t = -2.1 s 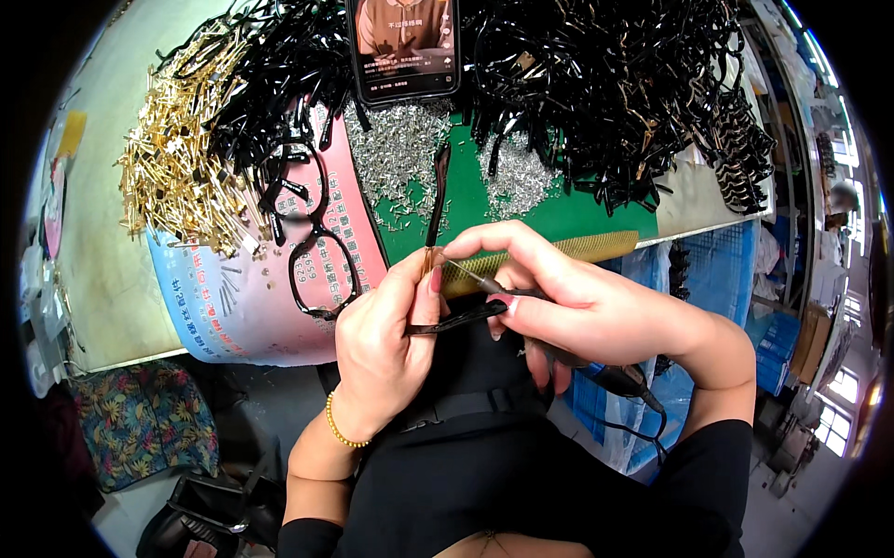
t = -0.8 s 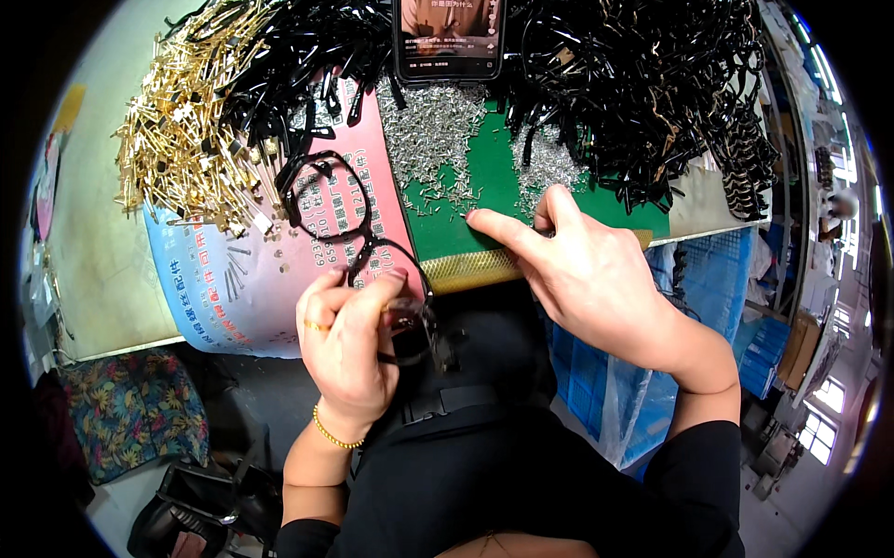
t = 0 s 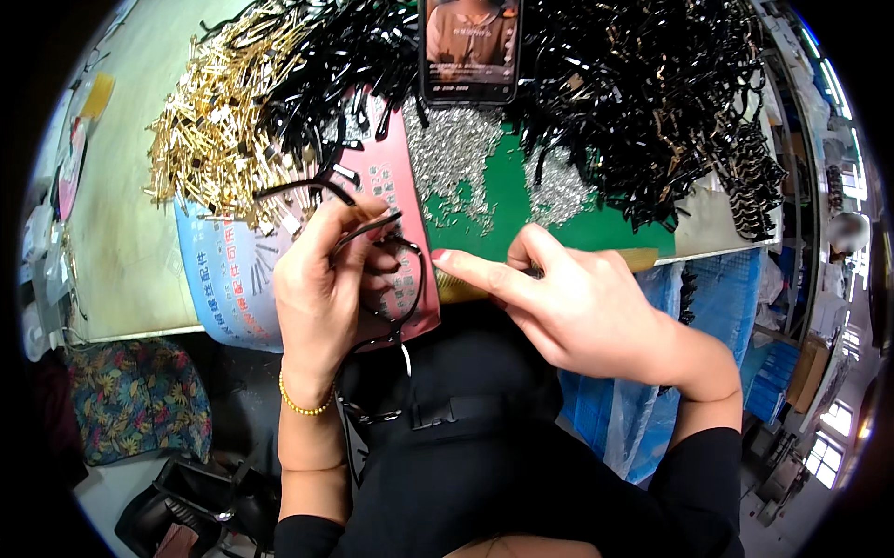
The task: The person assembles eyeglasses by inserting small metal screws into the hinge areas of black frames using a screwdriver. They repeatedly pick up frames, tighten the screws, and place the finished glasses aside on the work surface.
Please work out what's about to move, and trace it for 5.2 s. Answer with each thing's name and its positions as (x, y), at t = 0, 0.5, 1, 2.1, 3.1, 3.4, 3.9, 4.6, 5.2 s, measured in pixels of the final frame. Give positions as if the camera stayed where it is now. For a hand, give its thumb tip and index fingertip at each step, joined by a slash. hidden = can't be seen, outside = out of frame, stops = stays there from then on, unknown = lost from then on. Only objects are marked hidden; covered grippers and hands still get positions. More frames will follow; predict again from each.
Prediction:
black eyeglass frame front: (395, 329) (404, 329) (409, 329) (409, 329) (376, 227) (376, 227) (376, 227) (375, 198) (378, 198)
corded electric screwdriver: hidden hidden hidden (483, 250) (522, 255) (515, 259) (503, 266) (484, 276) hidden
black and gold temple arm: (321, 186) (350, 179) (362, 204) (353, 165) (277, 87) (277, 87) (277, 87) (254, 97) (259, 82)
black and gold temple arm: (358, 232) (376, 228) hidden (380, 216) (227, 172) (239, 301) (339, 442) (342, 371) (335, 372)
left hand: (362, 229)/(375, 206) (375, 226)/(387, 215) (374, 244)/(390, 225) (386, 225)/(390, 215) (220, 202)/(251, 155) (251, 301)/(249, 272) (382, 360)/(356, 363) (385, 310)/(379, 312) (399, 312)/(385, 304)
right hand: (522, 301)/(453, 255) (502, 284)/(437, 251) (499, 283)/(435, 251) (484, 271)/(424, 242) (544, 275)/(518, 235) (543, 275)/(496, 233) (541, 274)/(497, 231) (507, 313)/(436, 270) (493, 304)/(418, 274)

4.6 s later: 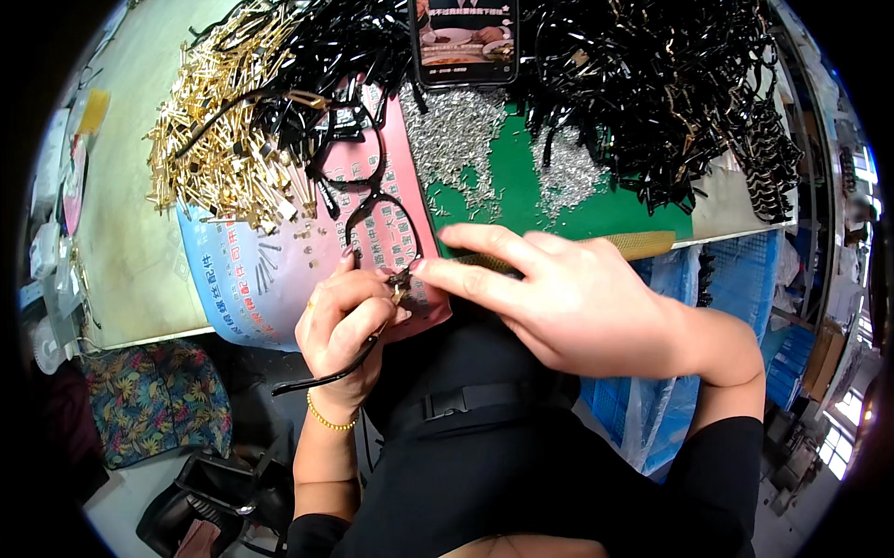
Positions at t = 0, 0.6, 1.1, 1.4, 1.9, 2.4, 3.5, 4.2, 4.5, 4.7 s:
black eyeglass frame front: (376, 188) (379, 188) (376, 191) (375, 194) (375, 192) (381, 186) (130, 279) stops
corded electric screwdriver: (492, 264) hidden hidden hidden hidden hidden (576, 267) (669, 161) (659, 143) (719, 246)
black and gold temple arm: (244, 96) (247, 80) (238, 95) (233, 100) (225, 110) (244, 88) (137, 205) stops
black and gold temple arm: (349, 367) (341, 372) (353, 375) (363, 395) (367, 393) (364, 377) (106, 245) stops
gold metal temple piece: hidden hidden hidden hidden hidden hidden hidden (289, 225) (299, 225) (345, 250)
left hand: (393, 302)/(386, 305) (407, 303)/(391, 296) (399, 310)/(391, 300) (402, 313)/(397, 301) (404, 311)/(392, 299) (392, 295)/(389, 293) (207, 165)/(193, 152) (275, 253)/(269, 237) (276, 251)/(275, 215) (379, 302)/(384, 289)
right hand: (518, 301)/(441, 260) (503, 291)/(424, 264) (514, 296)/(431, 269) (513, 299)/(430, 275) (511, 296)/(429, 271) (497, 290)/(435, 265) (545, 277)/(546, 256) (673, 174)/(678, 162) (670, 161)/(672, 146) (661, 221)/(666, 202)

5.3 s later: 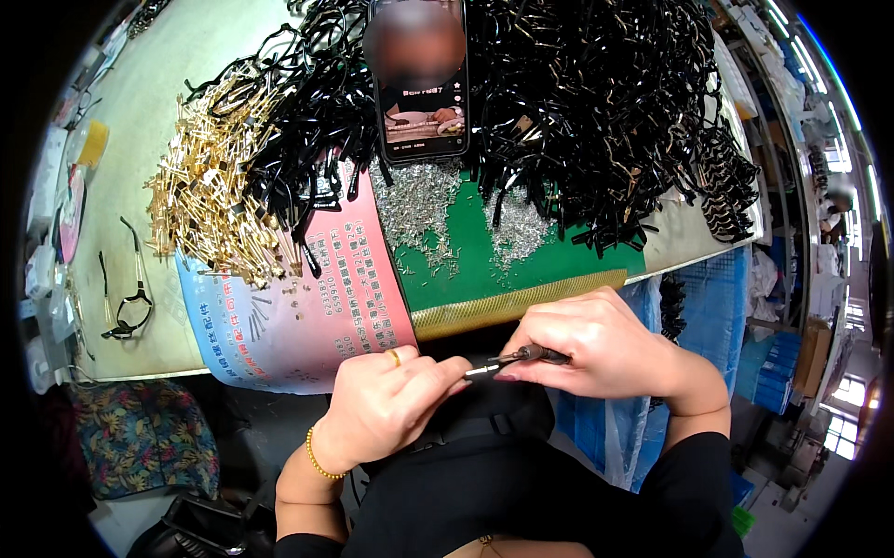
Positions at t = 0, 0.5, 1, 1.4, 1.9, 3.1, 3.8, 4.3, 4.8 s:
corded electric screwdriver: (548, 354) (570, 281) (561, 300) (552, 317) (541, 340) (282, 211) (606, 273) (568, 307) (548, 313)
gold metal temple piece: (469, 374) (431, 328) (464, 296) (457, 293) (442, 292) (198, 311) (304, 367) (427, 411) hidden
black plastic temple tip: (496, 367) (456, 289) (473, 230) (464, 226) (462, 231) (243, 299) (262, 360) (463, 454) (463, 417)
gold metal temple piece: hidden hidden hidden hidden hidden (230, 267) (235, 290) (476, 343) (481, 345)
black plastic temple tip: hidden hidden hidden hidden hidden (307, 242) (580, 273) (567, 303) (558, 314)
left hand: (458, 383)/(467, 363) (429, 342)/(437, 322) (468, 310)/(467, 281) (460, 304)/(458, 279) (447, 306)/(452, 287) (213, 280)/(205, 268) (225, 296)/(225, 282) (459, 354)/(466, 339) (476, 355)/(480, 340)
right hand: (512, 376)/(523, 355) (571, 292)/(564, 265) (556, 307)/(522, 276) (554, 308)/(520, 280) (509, 322)/(472, 287) (323, 217)/(314, 204) (582, 273)/(592, 266) (510, 333)/(516, 319) (497, 344)/(502, 327)

